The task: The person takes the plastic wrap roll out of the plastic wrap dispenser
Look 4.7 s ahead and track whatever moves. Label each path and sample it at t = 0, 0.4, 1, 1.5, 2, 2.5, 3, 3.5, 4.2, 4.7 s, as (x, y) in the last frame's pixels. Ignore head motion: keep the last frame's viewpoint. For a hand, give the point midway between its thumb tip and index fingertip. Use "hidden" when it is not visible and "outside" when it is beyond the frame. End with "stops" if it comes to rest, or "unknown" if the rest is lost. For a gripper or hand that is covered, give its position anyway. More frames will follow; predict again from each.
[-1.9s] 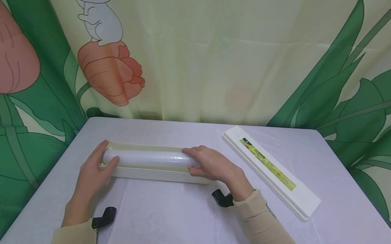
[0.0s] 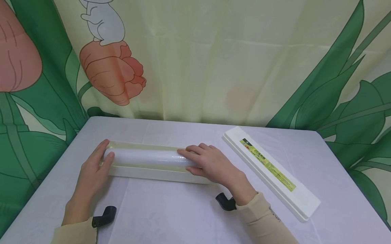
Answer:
white plastic wrap roll: (155, 159) (157, 157) (163, 154) (169, 151) (174, 147) (184, 140) (194, 139) (200, 139) (210, 139) (217, 141)
right hand: (185, 161) (189, 160) (194, 159) (200, 157) (204, 154) (215, 152) (222, 152) (228, 152) (236, 153) (244, 156)

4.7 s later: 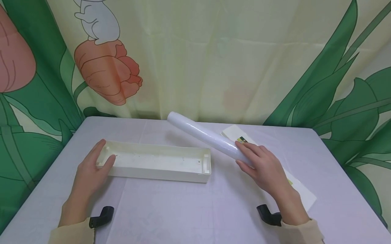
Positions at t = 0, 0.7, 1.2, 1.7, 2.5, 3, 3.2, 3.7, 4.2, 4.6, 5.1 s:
white plastic wrap roll: (214, 140) (223, 143) (229, 148) (234, 153) (238, 157) (240, 161) (240, 161) (238, 164) (236, 165) stops
right hand: (240, 154) (248, 157) (252, 159) (255, 164) (261, 170) (263, 174) (263, 175) (261, 180) (258, 184) (256, 187) (255, 189)

